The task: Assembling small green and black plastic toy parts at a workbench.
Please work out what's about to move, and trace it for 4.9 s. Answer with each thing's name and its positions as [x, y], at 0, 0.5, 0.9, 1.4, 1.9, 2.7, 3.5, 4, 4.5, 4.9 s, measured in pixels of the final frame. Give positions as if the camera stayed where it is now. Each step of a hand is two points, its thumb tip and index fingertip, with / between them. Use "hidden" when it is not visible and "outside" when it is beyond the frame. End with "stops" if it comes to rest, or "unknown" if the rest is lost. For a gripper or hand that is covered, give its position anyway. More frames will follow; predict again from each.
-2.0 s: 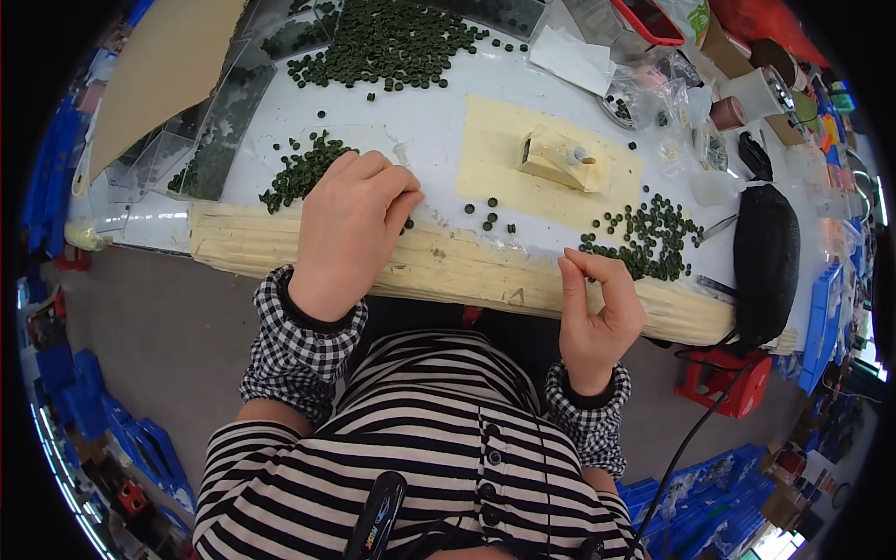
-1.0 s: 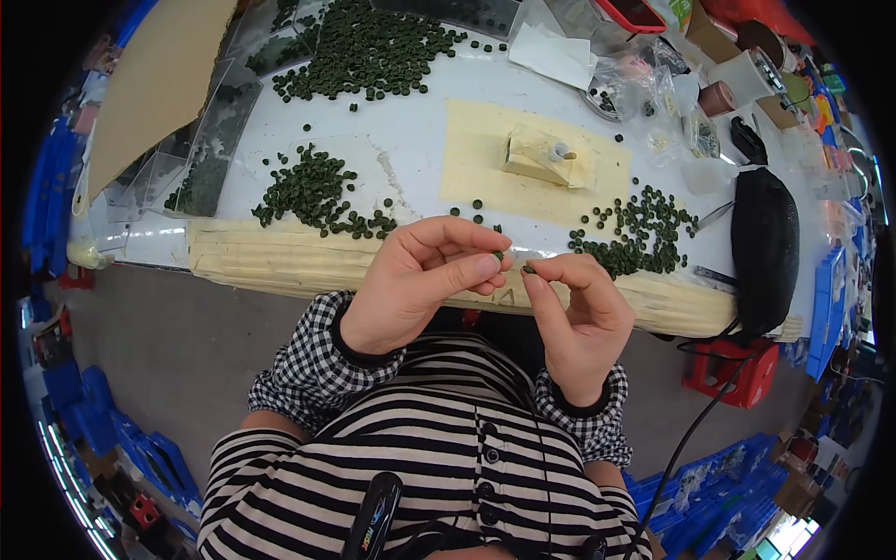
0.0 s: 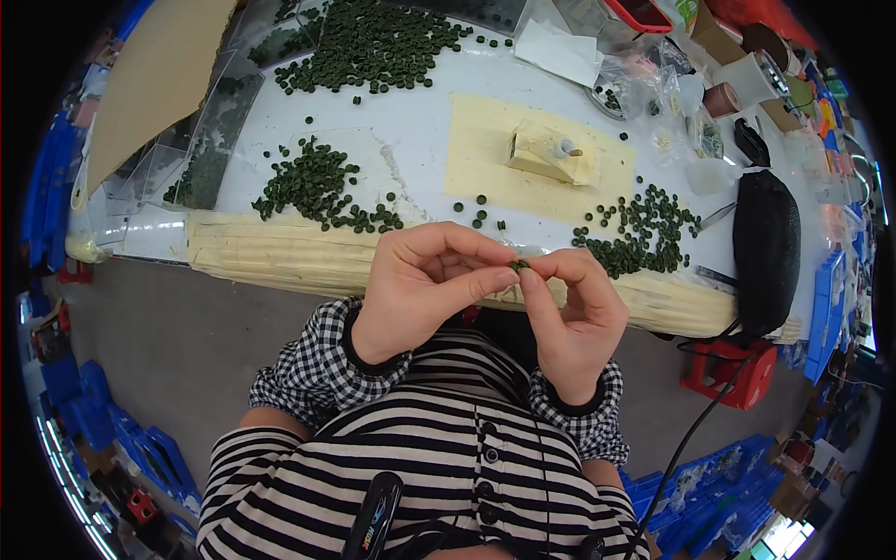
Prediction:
small dark green plastic cap: [514, 266] [516, 264] [513, 269] [514, 270] [514, 273] [508, 288] [454, 232] [461, 226] [467, 219] [467, 219]
small dark green plastic wheel half: [522, 265] [520, 264] [517, 269] [517, 270] [518, 273] [511, 288] [456, 232] [461, 226] [467, 219] [467, 219]
left hand: [500, 277]/[508, 253] [499, 276]/[510, 257] [499, 276]/[509, 252] [493, 281]/[509, 261] [493, 281]/[510, 263] [492, 295]/[505, 278] [441, 240]/[449, 226] [430, 244]/[450, 222] [445, 221]/[455, 211] [375, 205]/[378, 189]
right hand: [522, 276]/[531, 264] [522, 279]/[530, 264] [520, 287]/[527, 265] [516, 295]/[522, 269] [516, 293]/[522, 270] [509, 307]/[516, 288] [510, 242]/[524, 232] [512, 250]/[517, 225] [584, 231]/[591, 216] [596, 226]/[602, 214]

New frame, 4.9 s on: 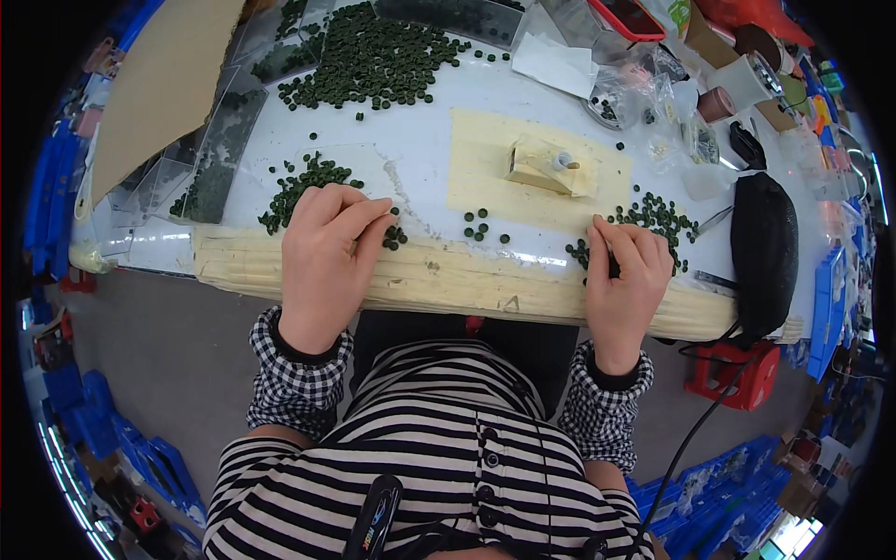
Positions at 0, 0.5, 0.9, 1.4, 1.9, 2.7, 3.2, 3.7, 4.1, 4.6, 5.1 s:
small dark green plastic cap: hidden hidden hidden hidden hidden [489, 245] [497, 258] [506, 263] [504, 260] [514, 264] [509, 270]
small dark green plastic wheel half: hidden [538, 241] [534, 246] [529, 251] [523, 257] [522, 265] [516, 264] [513, 263] [508, 261] [518, 264] [512, 269]
left hand: [380, 220]/[383, 203] [403, 243]/[401, 232] [407, 243]/[405, 232] [406, 246]/[402, 239] [394, 226]/[397, 216] [468, 236]/[500, 232] [476, 263]/[496, 246] [484, 267]/[503, 260] [482, 256]/[497, 255] [499, 285]/[504, 257] [491, 284]/[497, 261]
right hand: [595, 235]/[601, 224] [572, 248]/[576, 236] [548, 249]/[555, 244] [555, 258]/[561, 249] [533, 269]/[532, 251] [524, 281]/[527, 265] [515, 278]/[521, 264] [516, 278]/[521, 262] [507, 281]/[512, 258] [509, 290]/[519, 264] [507, 299]/[512, 270]

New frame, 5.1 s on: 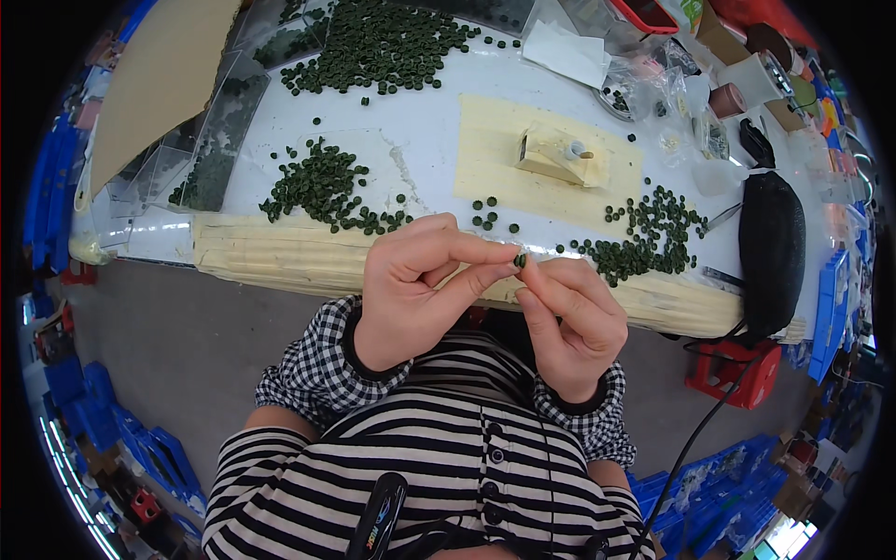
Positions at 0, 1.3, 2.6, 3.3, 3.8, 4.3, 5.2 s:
small dark green plastic wheel half: [522, 260] [519, 275] hidden [509, 224] stops
left hand: [499, 275]/[506, 251] [497, 281]/[510, 264] [513, 218]/[523, 206] [531, 275]/[555, 276] [523, 277]/[541, 276] [509, 264]/[533, 253] [488, 252]/[509, 234]
right hand: [515, 291]/[522, 261] [512, 301]/[520, 274] [567, 260]/[570, 243] [555, 288]/[556, 265] outside/[736, 545] unknown

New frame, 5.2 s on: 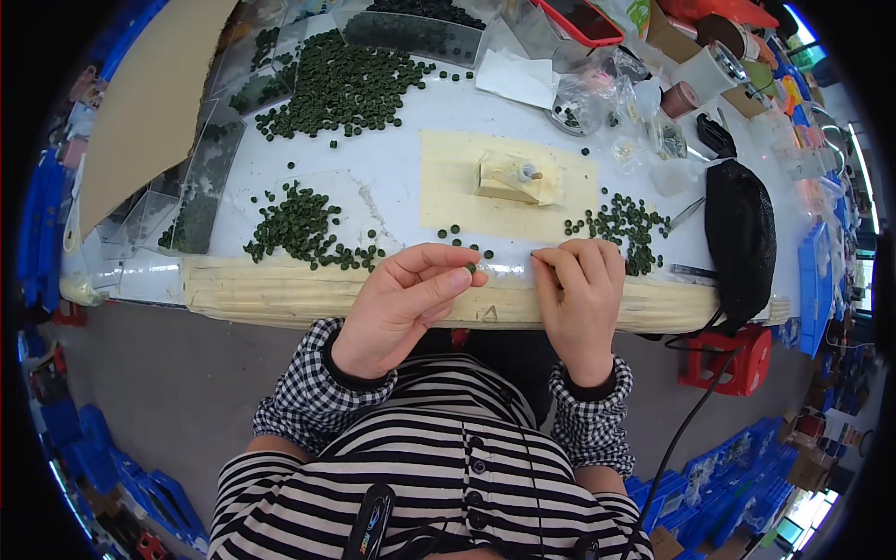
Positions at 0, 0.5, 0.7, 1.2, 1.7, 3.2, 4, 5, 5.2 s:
small dark green plastic cap: [470, 267] [482, 278] [484, 276] [486, 268] [485, 271] [488, 288] [495, 284] [492, 299] [495, 299]
small dark green plastic wheel half: hidden [487, 273] [490, 272] [488, 268] [489, 270] [493, 288] [499, 284] [497, 299] [498, 299]
left hand: [454, 277]/[472, 258] [471, 290]/[476, 264] [474, 287]/[477, 265] [472, 281]/[483, 259] [466, 284]/[473, 265] [474, 297]/[485, 279] [480, 295]/[488, 275] [476, 307]/[490, 290] [475, 306]/[490, 290]
right hand: [542, 266]/[544, 257] [492, 281]/[498, 271] [493, 282]/[498, 271] [498, 292]/[496, 269] [497, 301]/[496, 271] [487, 317]/[490, 286] [504, 312]/[499, 287] [488, 326]/[492, 300] [488, 324]/[494, 300]

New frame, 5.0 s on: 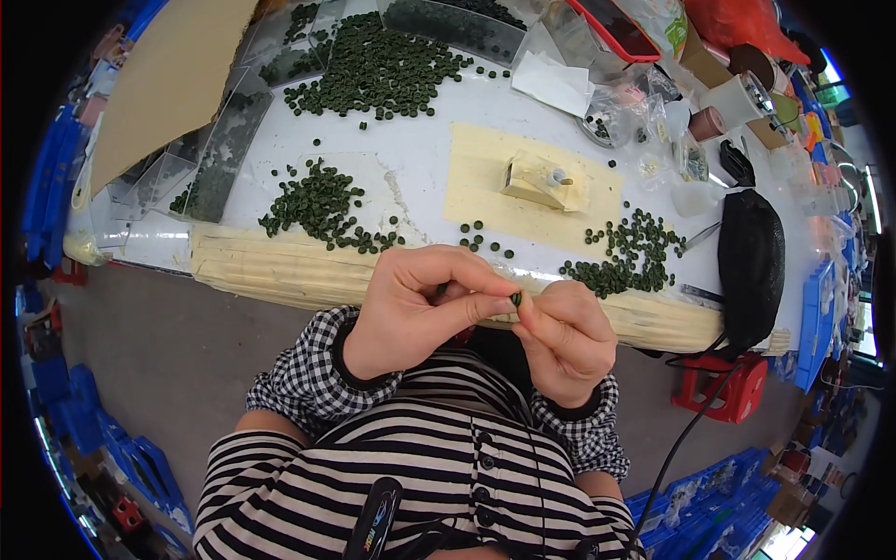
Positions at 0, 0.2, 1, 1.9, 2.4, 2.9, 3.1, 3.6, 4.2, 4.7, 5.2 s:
small dark green plastic cap: [514, 298] [517, 298] [465, 263] [462, 254] hidden hidden hidden hidden hidden hidden hidden
small dark green plastic wheel half: [518, 298] [520, 298] [467, 263] [462, 254] hidden hidden hidden hidden hidden hidden hidden
small dark green plastic cap: hidden hidden hidden hidden [494, 260] [499, 268] [501, 271] [506, 280] [510, 282] stops
small dark green plastic wheel half: hidden hidden hidden [562, 267] [535, 285] [540, 286] [539, 284] [526, 282] [514, 284] stops
left hand: [495, 304]/[512, 289] [495, 303]/[513, 289] [453, 270]/[460, 259] [425, 223]/[446, 197] [475, 253]/[500, 243] [482, 253]/[518, 261] [480, 257]/[514, 253] [486, 281]/[509, 265] [492, 286]/[506, 269] stops
right hand: [504, 325]/[514, 299] [504, 323]/[516, 299] [590, 273]/[600, 253] [565, 278]/[571, 269] [533, 296]/[541, 284] [538, 297]/[542, 282] [543, 293]/[539, 276] [523, 293]/[533, 278] [511, 297]/[523, 282] [510, 312]/[520, 285] [509, 310]/[516, 286]

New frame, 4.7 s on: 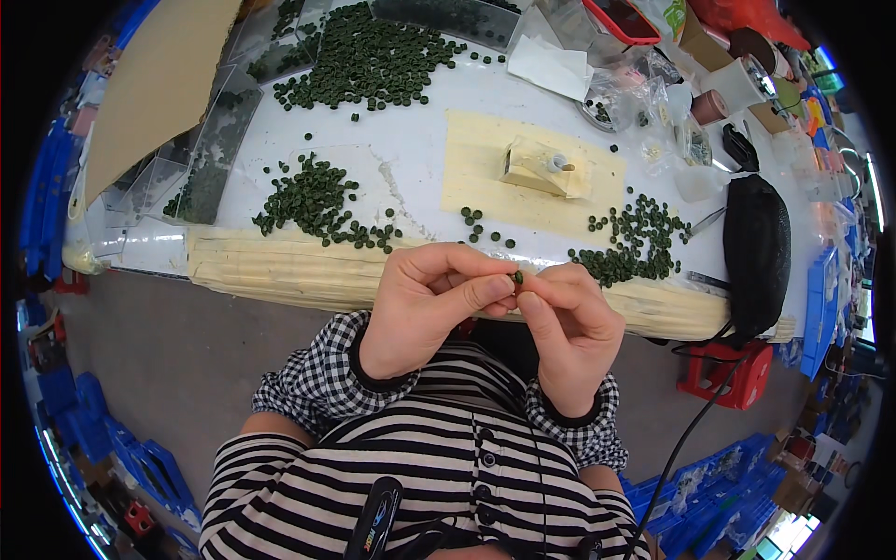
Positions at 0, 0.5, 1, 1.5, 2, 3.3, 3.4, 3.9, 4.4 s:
small dark green plastic cap: [517, 279] [514, 274] [518, 277] [519, 285] [517, 279] [515, 283] [514, 284] [492, 273] hidden
small dark green plastic wheel half: [521, 279] [517, 274] [522, 277] [523, 285] [520, 279] [518, 283] [518, 284] [494, 273] hidden
left hand: [493, 284]/[509, 267] [498, 279]/[512, 264] [498, 288]/[515, 266] [495, 292]/[514, 275] [496, 287]/[512, 266] [493, 291]/[512, 271] [492, 289]/[512, 273] [474, 278]/[483, 264] [460, 262]/[475, 248]
right hand: [513, 305]/[523, 277] [511, 302]/[518, 278] [520, 304]/[524, 278] [517, 311]/[523, 281] [515, 304]/[521, 272] [510, 310]/[520, 280] [510, 310]/[519, 279] [551, 278]/[558, 246] [569, 257]/[573, 231]

